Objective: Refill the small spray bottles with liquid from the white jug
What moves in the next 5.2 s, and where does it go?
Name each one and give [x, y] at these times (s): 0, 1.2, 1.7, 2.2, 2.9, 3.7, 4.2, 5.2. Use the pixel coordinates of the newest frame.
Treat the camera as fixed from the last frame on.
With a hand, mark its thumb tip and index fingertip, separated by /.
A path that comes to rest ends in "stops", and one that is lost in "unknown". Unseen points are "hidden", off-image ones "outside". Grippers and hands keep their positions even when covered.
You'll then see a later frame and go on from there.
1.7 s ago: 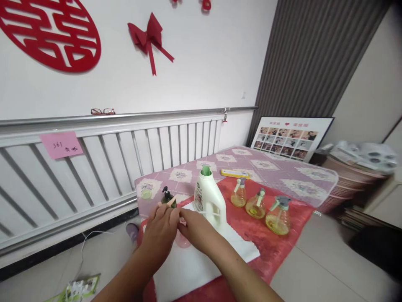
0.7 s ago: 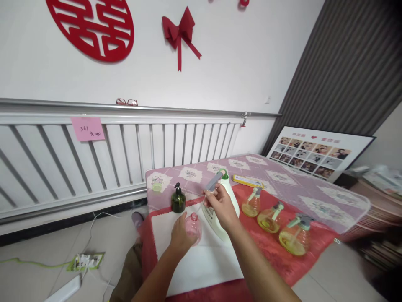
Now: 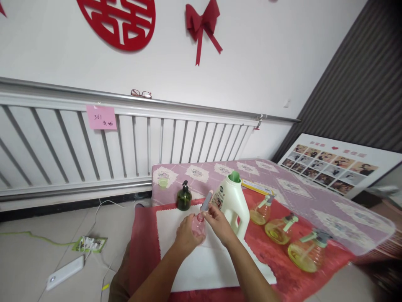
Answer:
pink translucent spray bottle: [199, 227] [197, 227] [197, 227] [199, 238] [207, 244] [207, 240] [207, 238] [207, 236]
gray spray head with pink trigger: [207, 202] [204, 207] [203, 211] [202, 214] [201, 215] [202, 213] stops
left hand: [201, 236]/[195, 214] [201, 236]/[196, 216] [200, 237]/[195, 215] [198, 230]/[192, 212] [203, 220]/[198, 216] [203, 219]/[204, 218] [204, 218]/[204, 215] [203, 215]/[202, 215]
right hand: [202, 211]/[201, 208] [200, 219]/[197, 213] [199, 219]/[197, 215] [200, 222]/[199, 217] [200, 224]/[200, 219] [203, 221]/[201, 211] [205, 219]/[200, 211] [205, 217]/[199, 212]

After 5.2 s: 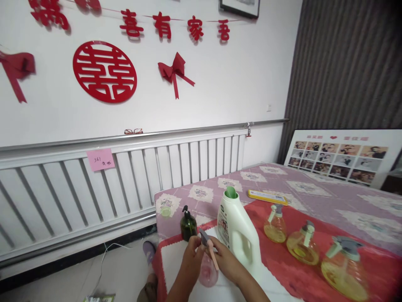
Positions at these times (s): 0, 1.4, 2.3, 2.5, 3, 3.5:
left hand: [205, 243]/[204, 244] [208, 251]/[205, 245] [206, 257]/[202, 240] [205, 256]/[201, 242] [204, 256]/[203, 243] [205, 253]/[201, 243]
right hand: [205, 246]/[200, 241] [205, 248]/[209, 249] [204, 251]/[201, 251] [203, 250]/[202, 247] [198, 246]/[205, 246] [203, 249]/[204, 249]

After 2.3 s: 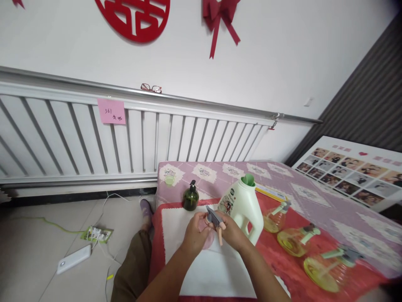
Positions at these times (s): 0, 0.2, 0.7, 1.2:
right hand: [210, 225]/[207, 223] [208, 223]/[208, 220] [204, 218]/[210, 220] [208, 222]/[209, 222]

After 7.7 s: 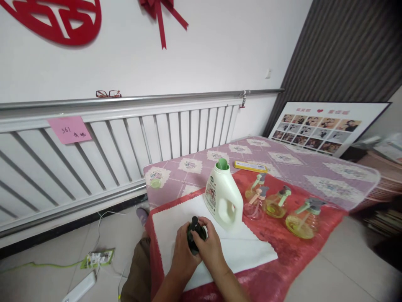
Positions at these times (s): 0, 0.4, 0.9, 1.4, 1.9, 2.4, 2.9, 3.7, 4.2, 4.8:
black pump head: [195, 223] [197, 222] [198, 220] [197, 218] [198, 217] [176, 185] [169, 216] stops
white jug with green spout: [224, 196] [224, 196] [224, 196] [224, 196] [224, 196] [224, 196] [224, 196] [224, 196] [224, 198] [243, 212]
left hand: [199, 245]/[189, 224] [198, 246]/[188, 224] [198, 246]/[188, 223] [198, 245]/[188, 224] [199, 249]/[188, 223] [200, 251]/[187, 224] [199, 249]/[188, 225] [198, 252]/[184, 225] [197, 252]/[182, 225] [196, 248]/[180, 224]
right hand: [196, 231]/[198, 219] [193, 229]/[201, 213] [194, 229]/[202, 212] [194, 228]/[202, 212] [194, 224]/[195, 218] [176, 191]/[172, 185] [162, 213]/[162, 208] [237, 213]/[244, 201] [229, 204]/[231, 201] [253, 204]/[253, 202]

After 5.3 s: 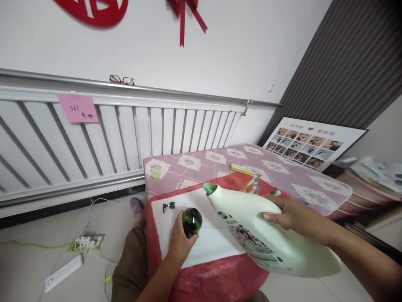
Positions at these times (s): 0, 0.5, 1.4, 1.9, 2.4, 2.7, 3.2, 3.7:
white jug with green spout: [267, 232] [269, 235] [264, 232] [259, 229] [258, 229] [259, 228] [259, 226] [259, 225]
right hand: [260, 213]/[254, 211] [252, 209]/[262, 212] [239, 207]/[247, 215] [237, 209]/[246, 211] [237, 207]/[247, 210] [236, 207]/[247, 209] [236, 206]/[245, 208] [235, 205]/[244, 207]

